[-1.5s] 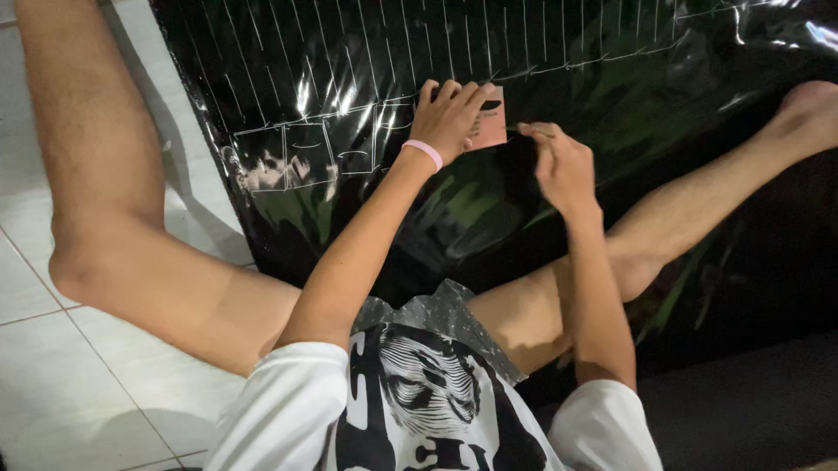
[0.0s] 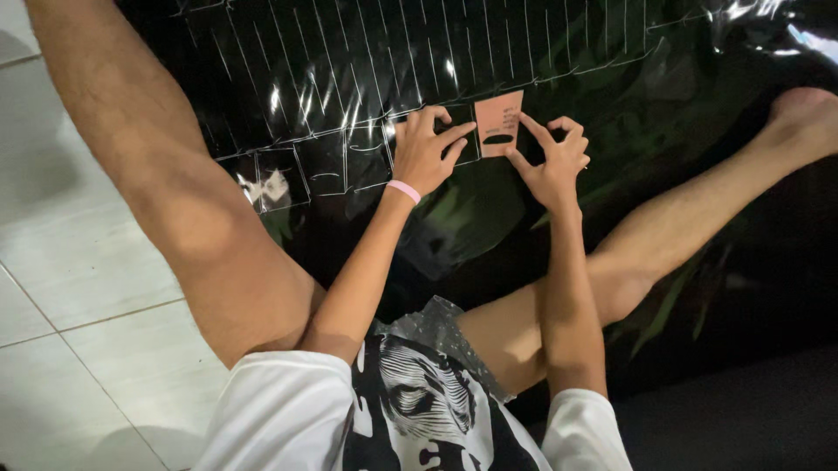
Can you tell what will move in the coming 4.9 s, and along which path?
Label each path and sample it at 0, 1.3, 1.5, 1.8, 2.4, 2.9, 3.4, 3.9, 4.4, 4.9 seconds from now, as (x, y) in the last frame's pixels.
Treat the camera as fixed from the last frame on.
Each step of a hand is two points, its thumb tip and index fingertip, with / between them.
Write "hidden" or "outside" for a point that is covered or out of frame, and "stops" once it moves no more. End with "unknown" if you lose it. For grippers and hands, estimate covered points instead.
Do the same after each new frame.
pink template card with oval cutout: (498, 124) (501, 120) (498, 113) (506, 114) (504, 120) (511, 114) (509, 117) (506, 119) (501, 121) (542, 115)
thin marking pen refill: (584, 166) (588, 165) hidden hidden hidden (551, 87) (536, 113) (521, 137) (528, 152) hidden
left hand: (465, 142)/(473, 128) (484, 141)/(481, 122) (503, 129)/(497, 105) (496, 140)/(512, 116) (501, 153)/(516, 135) (526, 143)/(525, 136) (490, 139)/(504, 131) (485, 145)/(507, 122) (478, 145)/(514, 105) (538, 138)/(513, 107)
right hand: (507, 154)/(525, 118) (508, 147)/(527, 115) (531, 128)/(562, 92) (519, 143)/(508, 122) (509, 113)/(503, 98) (574, 84)/(565, 83) (539, 167)/(525, 162) (546, 143)/(533, 138) (553, 158)/(543, 152) (575, 151)/(585, 143)

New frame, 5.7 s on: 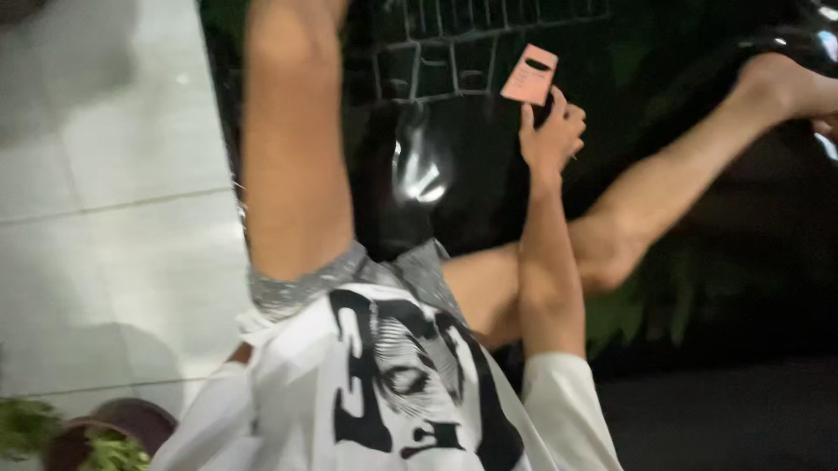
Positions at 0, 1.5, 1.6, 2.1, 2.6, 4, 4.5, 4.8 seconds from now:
pink template card with oval cutout: (530, 76) (466, 120) (466, 116) (464, 112) (464, 111) (469, 115) (456, 120) (465, 116)
left hand: (235, 250)/(218, 242) (407, 109)/(410, 97) (429, 108)/(434, 92) (425, 118)/(444, 106) (430, 114)/(444, 102) (464, 152)/(475, 135) (465, 139)/(468, 123) (463, 131)/(466, 126)
right hand: (524, 114)/(555, 92) (466, 145)/(487, 116) (467, 144)/(489, 115) (465, 142)/(488, 112) (465, 141)/(488, 112) (456, 121)/(448, 115) (493, 92)/(478, 81) (507, 108)/(491, 97)

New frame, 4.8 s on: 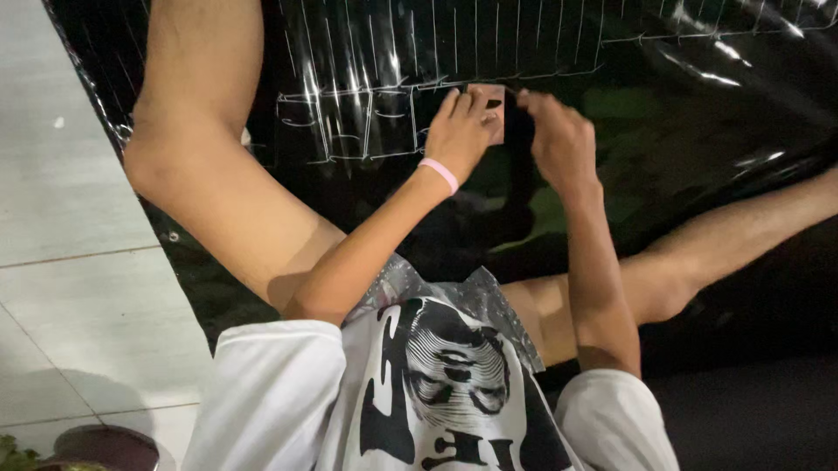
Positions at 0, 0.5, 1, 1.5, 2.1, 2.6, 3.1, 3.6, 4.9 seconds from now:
pink template card with oval cutout: (486, 114) (487, 115) (484, 120) (485, 114) (527, 109) (516, 113) stops
thin marking pen refill: hidden hidden hidden (512, 104) (562, 137) (599, 161) (598, 161) (596, 162) hidden
left hand: (483, 131)/(486, 125) (465, 128)/(488, 112) (460, 138)/(489, 74) (460, 142)/(492, 96) (559, 115)/(550, 115) (479, 129)/(488, 114) (476, 129)/(493, 112) (476, 128)/(493, 110) (505, 139)/(528, 109)
right hand: (540, 117)/(524, 104) (503, 167)/(486, 157) (506, 117)/(497, 110) (535, 117)/(526, 108) (544, 152)/(564, 134) (524, 143)/(542, 109) (524, 139)/(541, 108) (523, 140)/(541, 108) (629, 94)/(624, 78)

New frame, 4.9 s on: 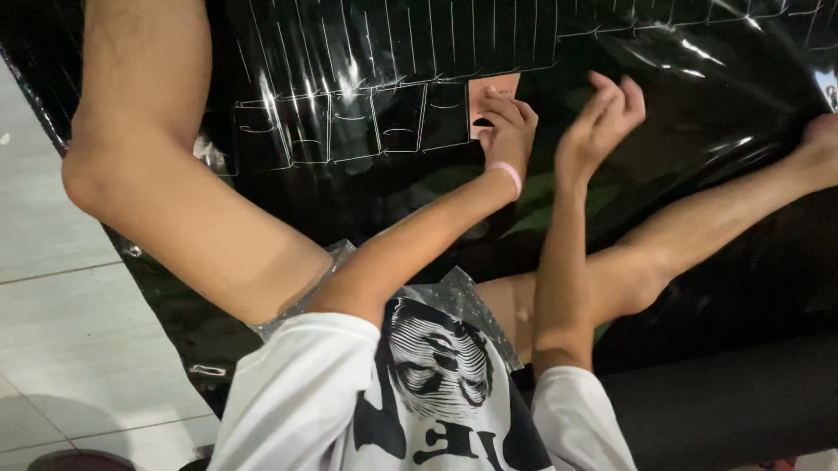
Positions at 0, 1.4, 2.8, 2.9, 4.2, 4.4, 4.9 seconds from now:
pink template card with oval cutout: (491, 105) (496, 96) (483, 97) (471, 91) (521, 113) (521, 112) (519, 106)
left hand: (484, 133)/(507, 104) (504, 120)/(504, 103) (489, 109)/(479, 71) (483, 93)/(465, 75) (489, 127)/(506, 107) (490, 127)/(508, 107) (528, 125)/(527, 95)
right hand: (603, 89)/(598, 73) (566, 90)/(552, 83) (583, 163)/(573, 154) (594, 162)/(584, 160) (521, 145)/(546, 112) (521, 145)/(547, 111) (547, 128)/(570, 103)

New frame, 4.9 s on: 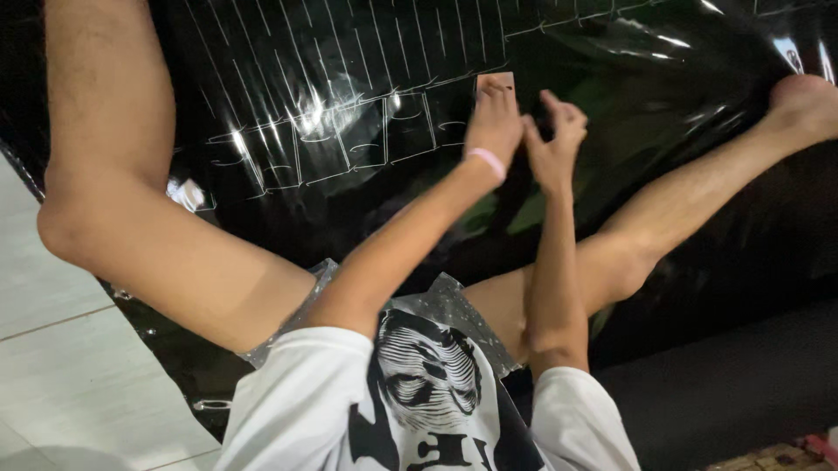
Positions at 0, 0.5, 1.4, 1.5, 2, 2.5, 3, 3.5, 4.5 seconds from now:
pink template card with oval cutout: (495, 97) (496, 100) (501, 95) (507, 95) (504, 101) (501, 108) (471, 117) (385, 170) (385, 148)
thin marking pen refill: hidden hidden (533, 70) hidden hidden hidden (583, 154) hidden hidden
left hand: (505, 115)/(500, 86) (485, 132)/(516, 109) (520, 114)/(511, 103) (507, 111)/(507, 98) (489, 116)/(509, 104) (480, 125)/(512, 60) (464, 132)/(478, 78) (152, 268)/(129, 262) (274, 328)/(242, 324)
right hand: (523, 117)/(544, 90) (488, 129)/(482, 130) (557, 73)/(548, 77) (556, 104)/(542, 90) (533, 150)/(517, 139) (532, 95)/(522, 88) (622, 158)/(602, 153) (451, 158)/(455, 148) (391, 173)/(399, 135)

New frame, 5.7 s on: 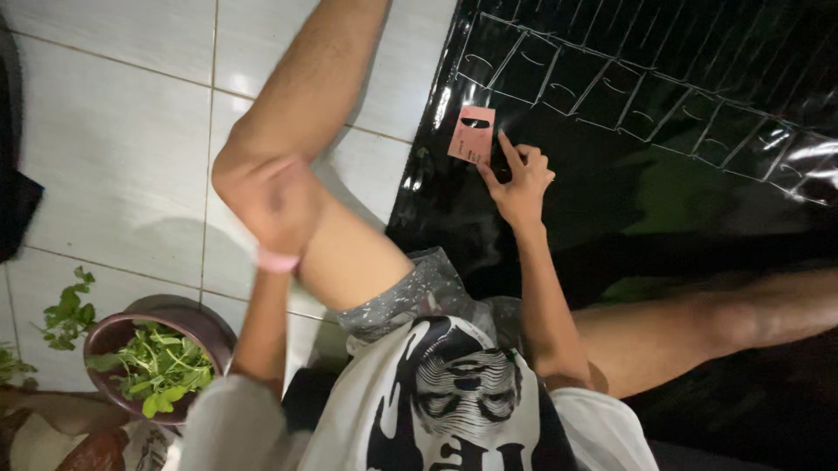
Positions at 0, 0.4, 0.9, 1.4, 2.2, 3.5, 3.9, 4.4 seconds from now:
thin marking pen refill: hidden hidden hidden hidden hidden hidden (497, 116) (480, 171)
left hand: (294, 178)/(288, 169) (441, 142)/(444, 125) (440, 144)/(450, 123) (440, 145)/(450, 122) (451, 144)/(448, 132) (472, 153)/(487, 130) (485, 153)/(486, 142) (467, 142)/(469, 141)
right hand: (481, 169)/(501, 137) (479, 167)/(492, 140) (474, 164)/(488, 141) (473, 163)/(487, 140) (472, 165)/(486, 141) (483, 122)/(482, 113) (516, 114)/(509, 113) (504, 188)/(487, 175)

